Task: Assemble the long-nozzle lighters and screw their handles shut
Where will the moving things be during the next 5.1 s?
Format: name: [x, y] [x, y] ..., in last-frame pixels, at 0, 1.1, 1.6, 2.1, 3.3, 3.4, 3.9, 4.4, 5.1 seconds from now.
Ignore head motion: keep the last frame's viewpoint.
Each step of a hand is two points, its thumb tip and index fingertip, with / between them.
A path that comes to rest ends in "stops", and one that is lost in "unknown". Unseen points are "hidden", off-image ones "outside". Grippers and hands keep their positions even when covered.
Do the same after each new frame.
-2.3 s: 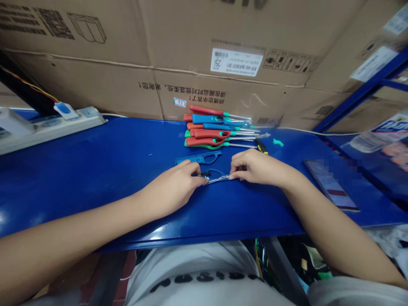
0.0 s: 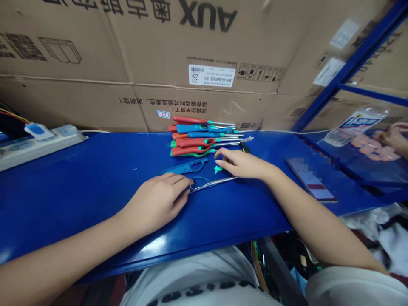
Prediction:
green plastic trigger: [218, 169] [193, 185] [192, 185] [191, 186] [194, 188] stops
left hand: [187, 191]/[191, 188] [190, 192]/[192, 185] [190, 193]/[190, 185] [190, 193]/[189, 185] [193, 197]/[194, 187] [195, 196]/[194, 189] [195, 190]/[192, 191] [195, 191]/[191, 193] [195, 191]/[195, 180]
right hand: [216, 165]/[214, 161] [201, 187]/[204, 189] [202, 186]/[203, 189] [202, 187]/[202, 190] [203, 191]/[197, 181] [203, 192]/[196, 181] [202, 193]/[194, 184] [201, 193]/[192, 185] [258, 148]/[250, 138]

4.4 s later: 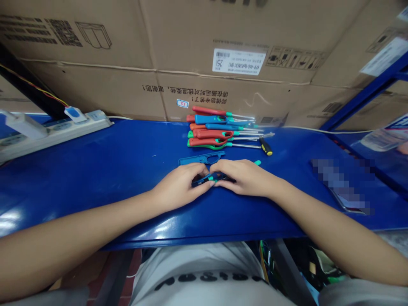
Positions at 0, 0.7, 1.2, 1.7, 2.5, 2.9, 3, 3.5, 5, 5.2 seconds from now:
small clear gas tank: [269, 134] [269, 134] [276, 130] [222, 152] [208, 179] [201, 162] [200, 162] [202, 165] stops
left hand: [212, 182]/[207, 183] [211, 182]/[211, 171] [204, 189]/[219, 169] [205, 174]/[208, 160] [213, 186]/[216, 183] [205, 159]/[201, 171] [204, 158]/[201, 171] [208, 164]/[205, 169] [210, 168]/[208, 171] [211, 169]/[208, 172]
right hand: [217, 184]/[209, 176] [279, 145]/[270, 134] [274, 136]/[275, 134] [228, 161]/[228, 157] [214, 182]/[216, 179] [213, 191]/[213, 182] [215, 190]/[212, 186] [214, 173]/[218, 174] [217, 163]/[221, 170] [216, 165]/[220, 170]

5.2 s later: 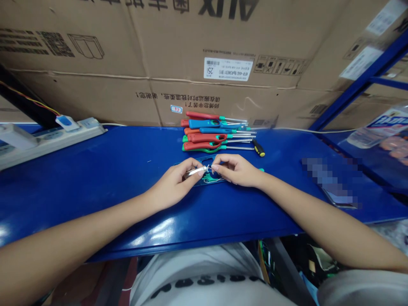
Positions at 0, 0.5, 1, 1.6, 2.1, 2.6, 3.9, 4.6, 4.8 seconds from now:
small clear gas tank: [198, 171] [197, 172] [197, 172] [197, 172] [198, 172] [198, 173] [199, 174] [192, 175] [193, 178]
left hand: [206, 172]/[203, 175] [206, 172]/[204, 174] [206, 172]/[203, 174] [206, 172]/[204, 176] [206, 173]/[205, 177] [206, 172]/[207, 175] [208, 174]/[211, 179] [200, 176]/[199, 175] [198, 180]/[199, 180]
right hand: [210, 168]/[215, 173] [211, 168]/[215, 174] [211, 168]/[215, 174] [211, 170]/[215, 174] [211, 170]/[214, 174] [210, 170]/[214, 175] [211, 168]/[213, 173] [214, 158]/[213, 163] [214, 160]/[213, 163]

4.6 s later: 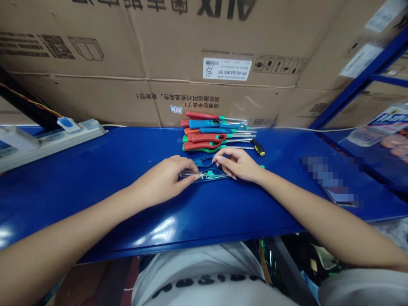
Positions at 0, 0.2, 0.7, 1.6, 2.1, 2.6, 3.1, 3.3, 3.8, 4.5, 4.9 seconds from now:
blue handle cover half: [201, 161] [201, 161] [201, 161] [201, 161] [202, 162] [205, 157] [205, 169] stops
left hand: [200, 176]/[199, 175] [199, 179]/[199, 180] [196, 181]/[197, 181] [196, 180]/[195, 181] [199, 182]/[202, 178] [200, 177]/[205, 166] [194, 174]/[204, 161] [196, 176]/[202, 168] [198, 177]/[200, 175] [199, 177]/[200, 174] [202, 177]/[201, 168]
right hand: [214, 158]/[213, 163] [214, 160]/[213, 163] [213, 168]/[208, 168] [214, 186]/[201, 186] [225, 160]/[215, 163] [221, 162]/[223, 160] [221, 168]/[215, 160] [222, 177]/[216, 166] [227, 174]/[218, 171] [223, 178]/[213, 163] [222, 176]/[219, 165]

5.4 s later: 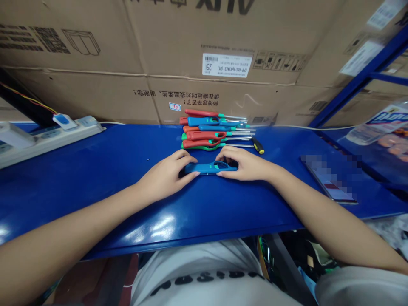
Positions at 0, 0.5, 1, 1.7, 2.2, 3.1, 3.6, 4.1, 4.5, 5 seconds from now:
blue long-nozzle lighter: [213, 170] [213, 171] [213, 171] [213, 171] [212, 169] [214, 168] [213, 169] [211, 169] [209, 173] [210, 157]
blue handle cover half: [206, 168] [206, 169] [206, 170] [206, 169] [205, 168] [207, 169] [206, 168] [205, 169] [204, 172] [201, 159]
left hand: [199, 173]/[199, 165] [199, 174]/[200, 166] [200, 176]/[201, 166] [196, 178]/[200, 166] [199, 174]/[198, 171] [203, 177]/[197, 175] [203, 176]/[202, 167] [203, 174]/[203, 170] [204, 179]/[201, 175] [196, 165]/[195, 161]
right hand: [220, 175]/[218, 165] [219, 176]/[218, 165] [220, 177]/[220, 166] [223, 176]/[216, 166] [219, 173]/[218, 171] [218, 171]/[220, 168] [219, 173]/[215, 166] [217, 172]/[210, 169] [211, 175]/[210, 174] [241, 152]/[238, 150]

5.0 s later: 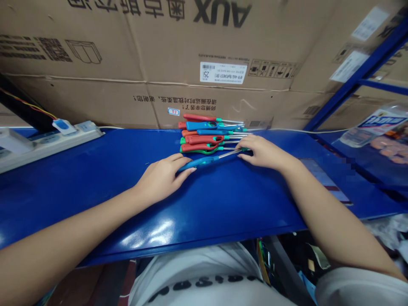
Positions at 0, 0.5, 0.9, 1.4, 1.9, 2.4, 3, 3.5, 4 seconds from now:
blue long-nozzle lighter: [208, 161] [208, 160] [209, 167] [207, 170] [206, 169] [204, 166] [204, 173] [210, 174] [208, 172]
blue handle cover half: [200, 162] [199, 162] [202, 168] [200, 171] [198, 170] [196, 167] [196, 173] [204, 174] [201, 173]
left hand: [194, 169]/[193, 165] [194, 169]/[194, 164] [198, 175]/[198, 170] [200, 178]/[195, 178] [201, 173]/[194, 180] [200, 171]/[194, 176] [197, 178]/[194, 179] [202, 181]/[204, 171] [194, 182]/[194, 174]
right hand: [238, 156]/[235, 153] [245, 150]/[245, 150] [222, 168]/[220, 167] [219, 172]/[217, 170] [218, 172]/[215, 170] [219, 171]/[216, 169] [219, 174]/[218, 178] [219, 179]/[223, 173] [254, 151]/[253, 145]

